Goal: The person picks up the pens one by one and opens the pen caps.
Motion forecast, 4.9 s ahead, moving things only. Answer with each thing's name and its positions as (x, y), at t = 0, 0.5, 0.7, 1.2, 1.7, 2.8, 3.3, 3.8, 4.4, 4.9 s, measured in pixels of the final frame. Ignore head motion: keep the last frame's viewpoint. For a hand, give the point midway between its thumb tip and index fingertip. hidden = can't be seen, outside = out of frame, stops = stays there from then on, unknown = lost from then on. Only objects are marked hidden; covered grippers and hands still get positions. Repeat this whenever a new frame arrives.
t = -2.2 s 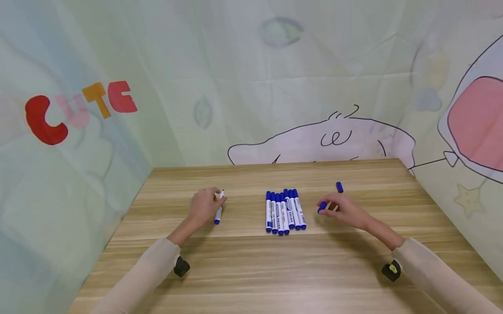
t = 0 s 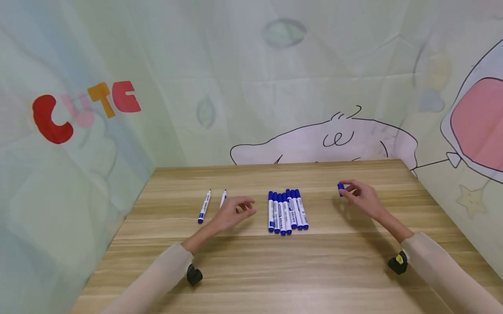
white marker with blue end: (271, 214) (271, 214) (271, 214) (271, 214) (271, 214) (271, 214) (271, 214) (271, 214) (271, 212) (263, 208)
left hand: (246, 206) (247, 207) (248, 208) (250, 208) (251, 208) (254, 209) (259, 210) (262, 211) (260, 215) (254, 213)
right hand: (329, 187) (337, 182) (338, 181) (338, 182) (337, 183) (342, 183) (342, 184) (338, 186) (336, 188) (334, 190)

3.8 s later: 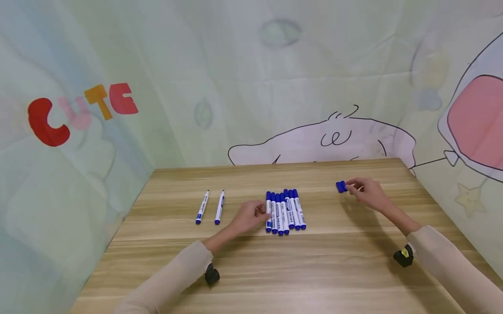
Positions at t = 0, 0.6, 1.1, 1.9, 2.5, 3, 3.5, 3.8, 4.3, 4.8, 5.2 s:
white marker with blue end: (269, 213) (268, 212) (260, 208) (260, 199) (268, 204) (273, 207) stops
blue marker cap: (268, 195) (268, 195) (267, 196) (274, 193) (287, 203) (291, 206) (294, 207) stops
left hand: (260, 211) (258, 215) (252, 213) (247, 201) (256, 205) (260, 208) (264, 209) (266, 208) (269, 211) (269, 210) (266, 209)
right hand: (335, 186) (334, 188) (332, 190) (315, 196) (301, 198) (290, 204) (283, 209) (281, 212) (281, 212) (280, 211) (285, 208)

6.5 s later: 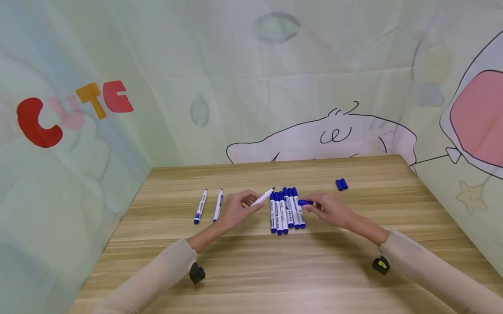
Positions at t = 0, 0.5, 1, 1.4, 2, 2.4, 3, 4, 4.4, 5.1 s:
white marker with blue end: (261, 199) (249, 201) (239, 205) (235, 206) (232, 208) (229, 210) stops
blue marker cap: (305, 202) (307, 203) (309, 205) (311, 206) (312, 207) (312, 207) (316, 205) (332, 188) (340, 185) (350, 181)
left hand: (254, 202) (241, 197) (232, 200) (227, 206) (225, 206) (223, 205) (227, 200) (241, 200) (244, 203) (253, 209)
right hand: (291, 203) (294, 204) (296, 205) (297, 207) (299, 207) (299, 208) (303, 206) (322, 192) (329, 188) (338, 179)

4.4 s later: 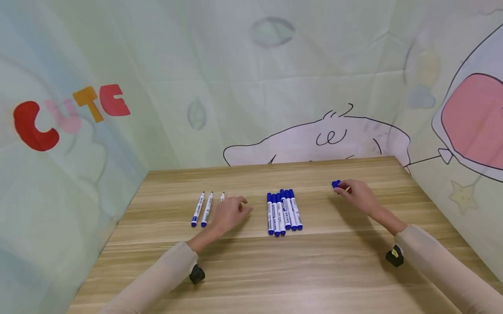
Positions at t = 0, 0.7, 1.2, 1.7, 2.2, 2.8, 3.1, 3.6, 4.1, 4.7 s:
white marker with blue cap: (270, 214) (270, 214) (270, 214) (270, 214) (270, 214) (270, 214) (270, 214) (270, 214) (269, 215) (258, 211)
left hand: (241, 205) (250, 211) (254, 212) (253, 212) (253, 212) (257, 214) (260, 212) (262, 212) (261, 213) (250, 214)
right hand: (325, 189) (334, 180) (336, 181) (334, 181) (335, 182) (332, 184) (329, 186) (325, 190) stops

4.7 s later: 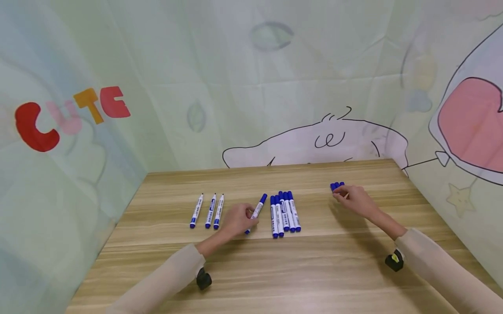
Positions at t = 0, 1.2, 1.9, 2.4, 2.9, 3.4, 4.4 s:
white marker with blue cap: (256, 213) (273, 212) (276, 214) stops
left hand: (248, 216) (260, 212) (262, 213) (264, 212) stops
right hand: (323, 194) (303, 200) (287, 208) (282, 215) (280, 217) (281, 214) (282, 211)

